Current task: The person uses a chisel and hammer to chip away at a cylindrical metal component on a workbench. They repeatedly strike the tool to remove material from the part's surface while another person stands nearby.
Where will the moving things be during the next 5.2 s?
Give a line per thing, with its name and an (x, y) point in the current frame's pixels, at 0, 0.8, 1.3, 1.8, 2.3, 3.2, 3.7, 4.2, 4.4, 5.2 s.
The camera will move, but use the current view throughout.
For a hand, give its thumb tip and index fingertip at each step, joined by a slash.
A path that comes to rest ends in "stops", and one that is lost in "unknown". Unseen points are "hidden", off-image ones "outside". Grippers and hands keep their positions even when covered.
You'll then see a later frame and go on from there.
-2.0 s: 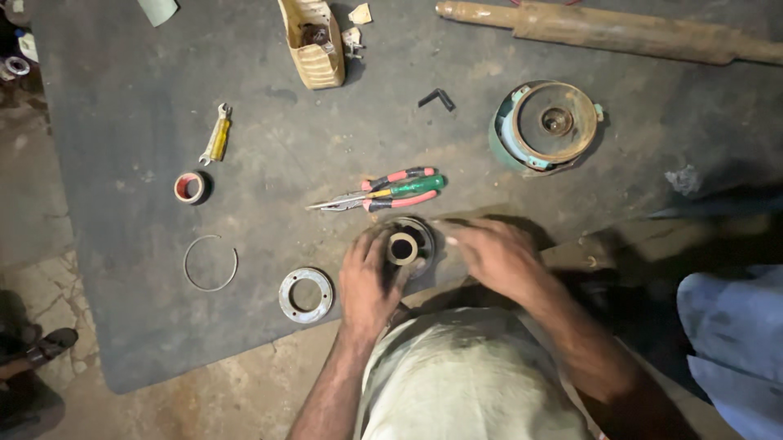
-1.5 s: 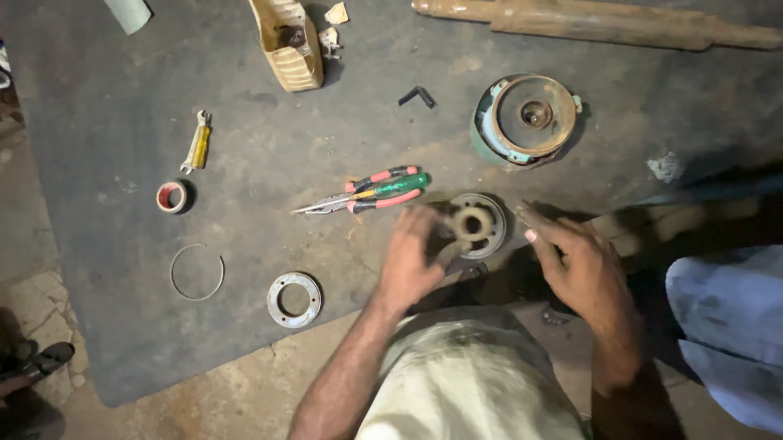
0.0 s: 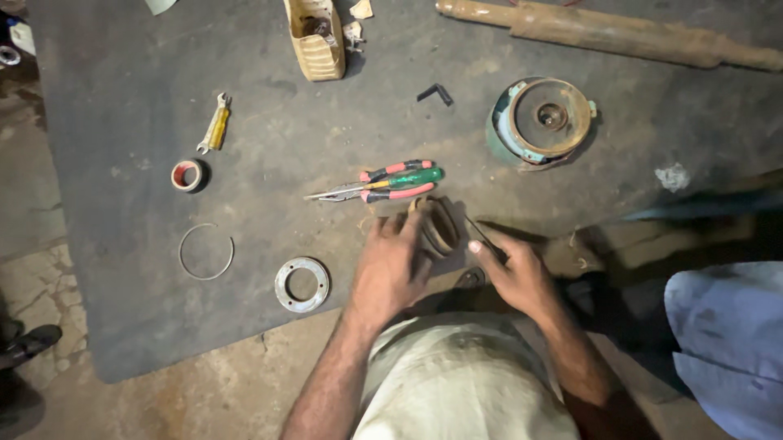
rusty round slotted metal component: (434, 227) (423, 223) (411, 225) (401, 227) (417, 226) (416, 226) (411, 226) (415, 225) (418, 223) (423, 219)
thin flat metal chisel blade: (485, 238) (519, 238) (467, 243) (449, 255) (464, 246) (458, 242) (453, 252) (450, 265) (468, 237) (454, 243)
left hand: (425, 262)/(421, 199) (404, 224)/(403, 193) (391, 224)/(394, 194) (382, 212)/(391, 186) (397, 214)/(403, 189) (395, 213)/(401, 188) (391, 213)/(396, 188) (392, 212)/(397, 187) (399, 221)/(396, 189) (401, 220)/(407, 184)
right hand: (476, 248)/(477, 227) (516, 254)/(524, 221) (458, 258)/(463, 229) (447, 264)/(452, 235) (467, 266)/(472, 258) (461, 266)/(473, 255) (454, 277)/(459, 269) (449, 283)/(448, 271) (478, 267)/(478, 242) (458, 263)/(464, 249)

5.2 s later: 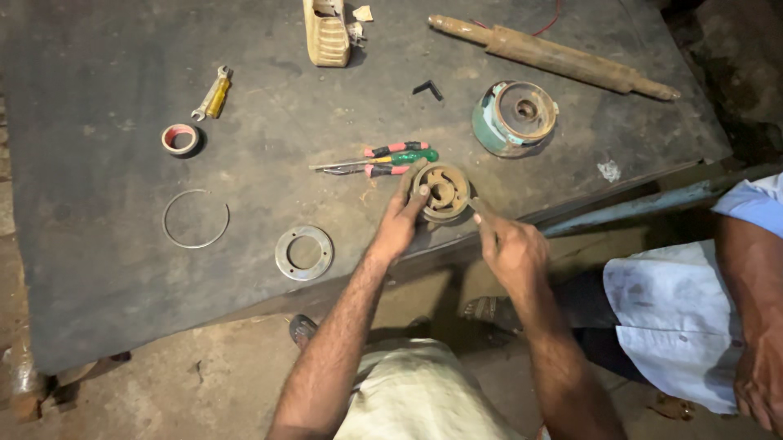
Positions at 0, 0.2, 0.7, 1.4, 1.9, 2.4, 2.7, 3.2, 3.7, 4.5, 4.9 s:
thin flat metal chisel blade: (476, 208) (465, 221) (479, 206) (468, 222) (481, 206) (496, 214) (485, 208) (476, 210) (472, 208) (469, 218) (473, 222)
left hand: (425, 190)/(425, 164) (425, 189)/(425, 162) (427, 189)/(425, 162) (429, 187)/(426, 162) (425, 186)/(425, 162) (423, 223)/(407, 180) (433, 226)/(402, 163) (421, 218)/(418, 161) (422, 211)/(425, 155) (436, 212)/(425, 164) (435, 219)/(416, 177)
right hand: (481, 224)/(483, 214) (475, 231)/(473, 214) (488, 226)/(488, 206) (480, 233)/(476, 215) (487, 228)/(484, 219) (501, 220)/(517, 201) (498, 221)/(505, 216) (484, 220)/(490, 219) (478, 215)/(486, 212) (479, 219)/(484, 214) (481, 225)/(489, 224)

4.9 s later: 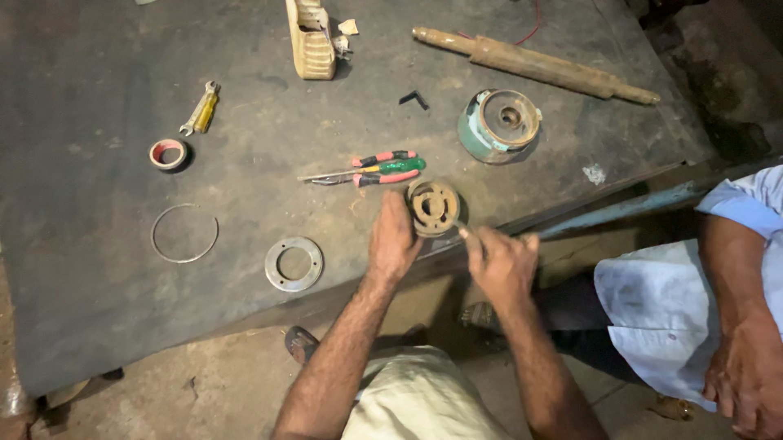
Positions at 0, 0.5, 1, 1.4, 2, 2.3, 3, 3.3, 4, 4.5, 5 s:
left hand: (424, 224)/(404, 183) (429, 230)/(412, 175) (426, 228)/(411, 172) (427, 229)/(410, 175) (425, 226)/(410, 174) (427, 229)/(409, 176) (428, 228)/(411, 176) (419, 231)/(417, 171) (422, 224)/(407, 183) stops

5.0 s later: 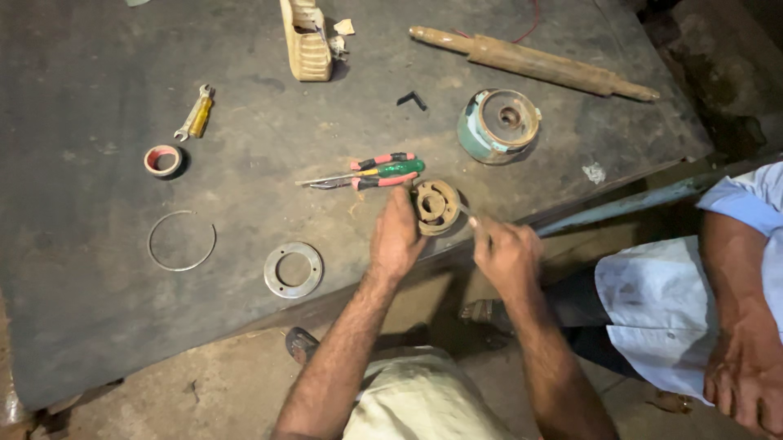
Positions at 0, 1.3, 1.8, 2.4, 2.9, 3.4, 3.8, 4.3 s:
thin flat metal chisel blade: (470, 215) (464, 200) (459, 233) (462, 221) (474, 202) (463, 223) (464, 223) (464, 230)
left hand: (426, 226)/(410, 185) (427, 221)/(412, 171) (426, 224)/(412, 172) (429, 221)/(410, 175) (434, 231)/(411, 167) (439, 234)/(418, 176) (438, 244)/(419, 174) (437, 240)/(413, 168)
right hand: (477, 226)/(480, 217) (479, 207)/(481, 202) (469, 238)/(472, 236) (477, 224)/(471, 223) (493, 221)/(494, 208) (477, 236)/(475, 224) stops

